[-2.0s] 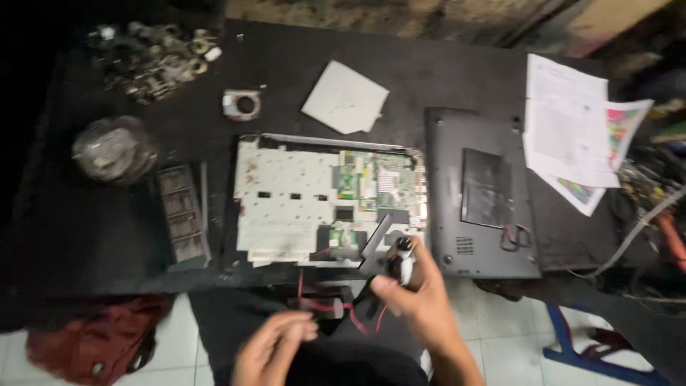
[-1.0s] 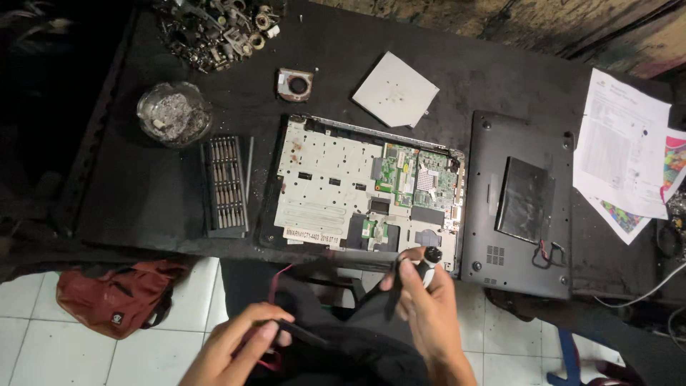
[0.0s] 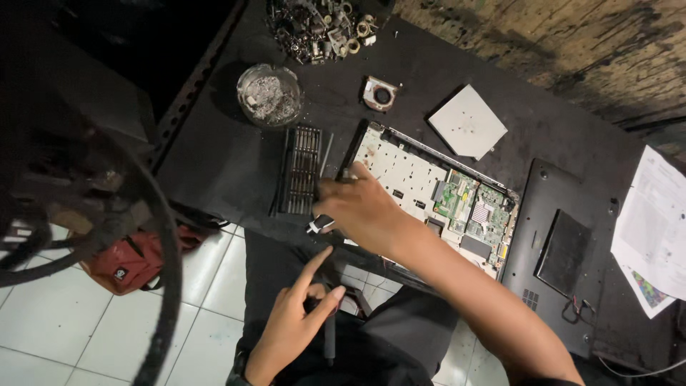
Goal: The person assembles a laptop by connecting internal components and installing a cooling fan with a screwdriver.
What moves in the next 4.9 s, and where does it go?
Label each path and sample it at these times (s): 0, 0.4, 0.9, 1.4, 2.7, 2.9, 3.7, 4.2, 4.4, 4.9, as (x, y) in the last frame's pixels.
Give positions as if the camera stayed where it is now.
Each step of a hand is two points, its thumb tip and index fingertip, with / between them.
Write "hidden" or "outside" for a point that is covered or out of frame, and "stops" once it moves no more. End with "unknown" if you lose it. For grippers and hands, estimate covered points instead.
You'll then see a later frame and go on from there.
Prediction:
black and white screwdriver: (323, 224) (370, 244) (362, 258) (361, 267) (363, 269) (361, 270) (460, 332) (505, 376) (534, 385) outside
black laptop speaker with red wire: (350, 234) (341, 222) (338, 208) (340, 208) (341, 211) (341, 211) (343, 203) stops
black laptop speaker with red wire: (329, 330) (334, 322) (332, 309) (334, 307) (334, 306) (335, 306) (389, 293) (468, 334) (495, 328) (513, 339)
left hand: (340, 290)/(331, 247) (342, 281)/(340, 248) (336, 267)/(321, 221) (338, 264)/(324, 219) (336, 264)/(328, 224) (336, 265)/(326, 223) (368, 294)/(370, 282) (428, 322)/(426, 321) (428, 324)/(428, 323) (528, 353)/(526, 317)
right hand: (328, 233)/(317, 222) (359, 248)/(354, 216) (388, 260)/(360, 235) (350, 268)/(360, 239) (363, 251)/(361, 241) (383, 259)/(361, 241) (436, 310)/(437, 313) (483, 342)/(481, 343) (514, 347)/(515, 357) (538, 370)/outside

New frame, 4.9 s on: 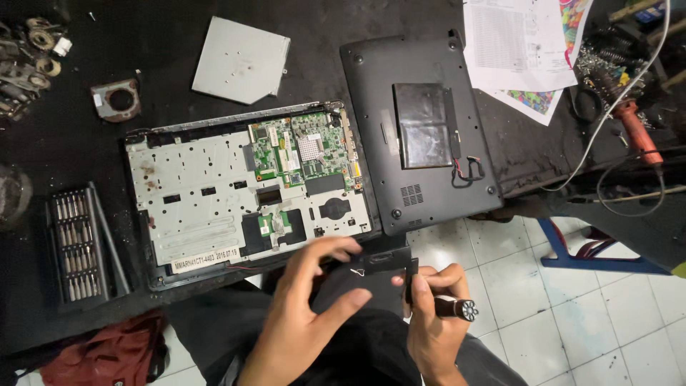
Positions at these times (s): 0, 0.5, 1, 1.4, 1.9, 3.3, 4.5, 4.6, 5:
black and white screwdriver: (450, 308) (431, 304) (422, 353) (414, 356) (415, 346) (404, 233) (379, 190) stops
black laptop speaker with red wire: (388, 261) (401, 275) (377, 312) (374, 306) (364, 311) (374, 231) (358, 205) stops
left hand: (364, 290)/(356, 249) (358, 289)/(363, 293) (362, 324)/(360, 330) (354, 321)/(353, 330) (350, 324)/(346, 335) (369, 226)/(368, 228) (339, 202)/(341, 188) stops
right hand: (420, 277)/(431, 289) (397, 304)/(413, 257) (389, 329)/(382, 309) (378, 312)/(374, 313) (371, 320)/(366, 326) (384, 236)/(382, 225) (358, 195)/(367, 189) stops

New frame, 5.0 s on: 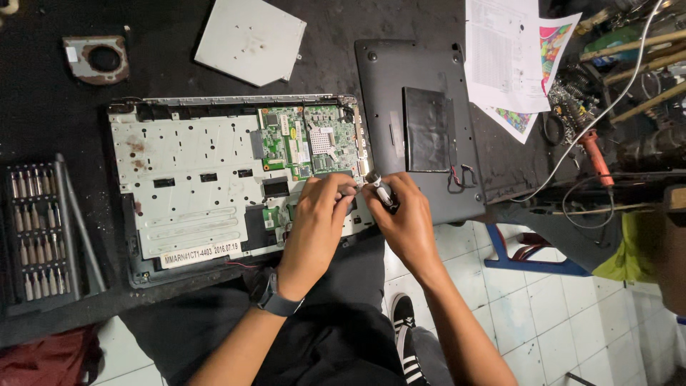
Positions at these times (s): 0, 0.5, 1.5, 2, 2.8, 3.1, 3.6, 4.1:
black and white screwdriver: (382, 192) (379, 194) (373, 195) (398, 210) (383, 213) (380, 212) (377, 212) (395, 205)
left hand: (350, 198)/(353, 186) (348, 195)/(349, 180) (346, 196)/(346, 181) (353, 188)/(347, 181) (355, 254)/(353, 248) (341, 298)/(341, 296) (259, 327)/(262, 322) (209, 339)/(190, 330)
right hand: (365, 196)/(372, 191) (366, 193)/(373, 188) (369, 199)/(369, 187) (381, 213)/(384, 192) (370, 216)/(378, 193) (366, 217)/(374, 196) (362, 217)/(367, 194) (377, 200)/(376, 184)

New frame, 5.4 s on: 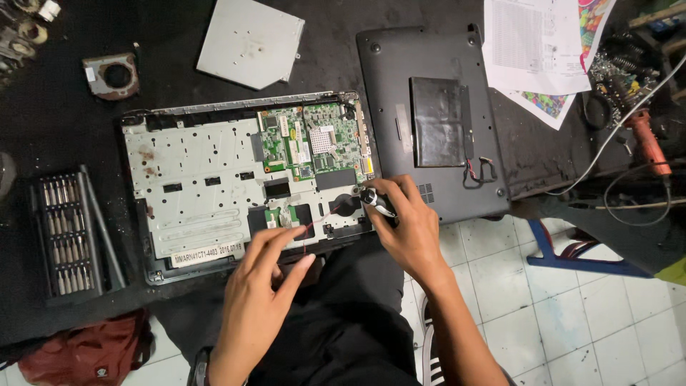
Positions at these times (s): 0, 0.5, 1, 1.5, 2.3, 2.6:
black and white screwdriver: (378, 204) (386, 201) (384, 201) (377, 209) (391, 205) (399, 219)
left hand: (308, 261)/(305, 229) (327, 282)/(341, 273) (292, 228)/(302, 212) (275, 181)/(284, 176) (298, 212)/(292, 193) (308, 223)/(293, 184)
right hand: (371, 209)/(368, 186) (375, 201)/(372, 180) (372, 202)/(370, 181) (373, 212)/(364, 197) (378, 206)/(367, 188) (388, 234)/(397, 188)

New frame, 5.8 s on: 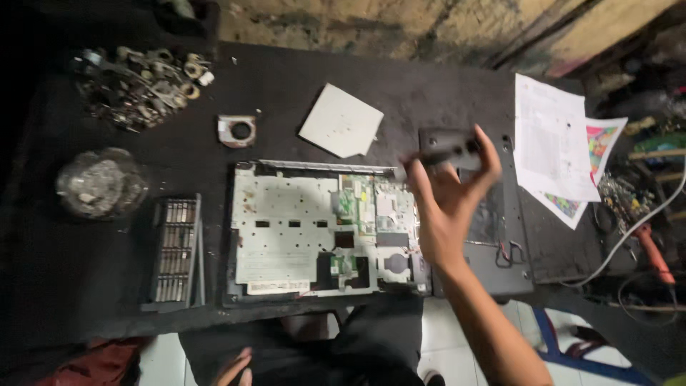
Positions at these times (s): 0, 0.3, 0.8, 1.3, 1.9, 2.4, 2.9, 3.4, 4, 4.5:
black and white screwdriver: (437, 157) (498, 295) (517, 351) outside outside outside outside outside outside outside
left hand: (249, 367)/(252, 355) (377, 345)/(377, 318) (400, 350)/(396, 348) (400, 368)/(394, 364) (401, 367)/(393, 364) (401, 361)/(395, 364) (404, 375)/(378, 337) (406, 379)/(376, 325) (403, 364)/(378, 339) (395, 357)/(361, 326)
right hand: (412, 167)/(473, 134) (485, 302)/(549, 273) (491, 353)/(574, 349) outside/(455, 374) outside/(441, 375) outside/(452, 380) outside outside/(468, 378) outside/(461, 385) outside/(465, 373)

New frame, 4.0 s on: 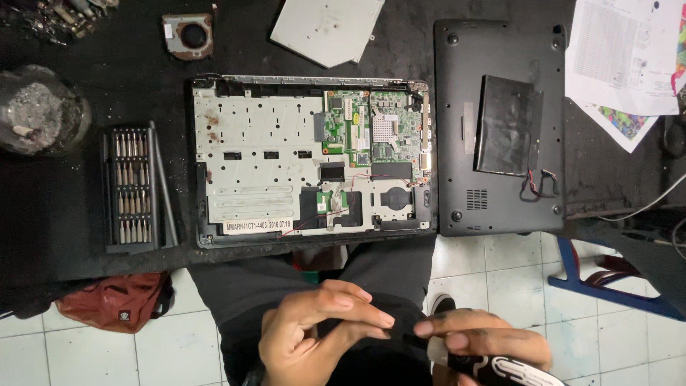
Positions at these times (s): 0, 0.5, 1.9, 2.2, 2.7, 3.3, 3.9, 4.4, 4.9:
black and white screwdriver: (497, 367) (482, 359) (480, 183) (469, 184) (459, 175) (461, 177) (477, 187) (470, 184) (475, 188)
left hand: (381, 327)/(348, 301) (372, 318)/(330, 283) (254, 296)/(232, 278) (255, 295)/(234, 279) (254, 295)/(233, 279) (260, 291)/(240, 274) (351, 336)/(355, 303) (419, 291)/(440, 240) (402, 289)/(427, 234)
right hand: (463, 373)/(454, 347) (445, 353)/(460, 335) (458, 188)/(512, 177) (448, 185)/(494, 181) (450, 187)/(483, 164) (453, 189)/(489, 172) (467, 197)/(506, 181) (457, 196)/(491, 177) (462, 192)/(499, 182)

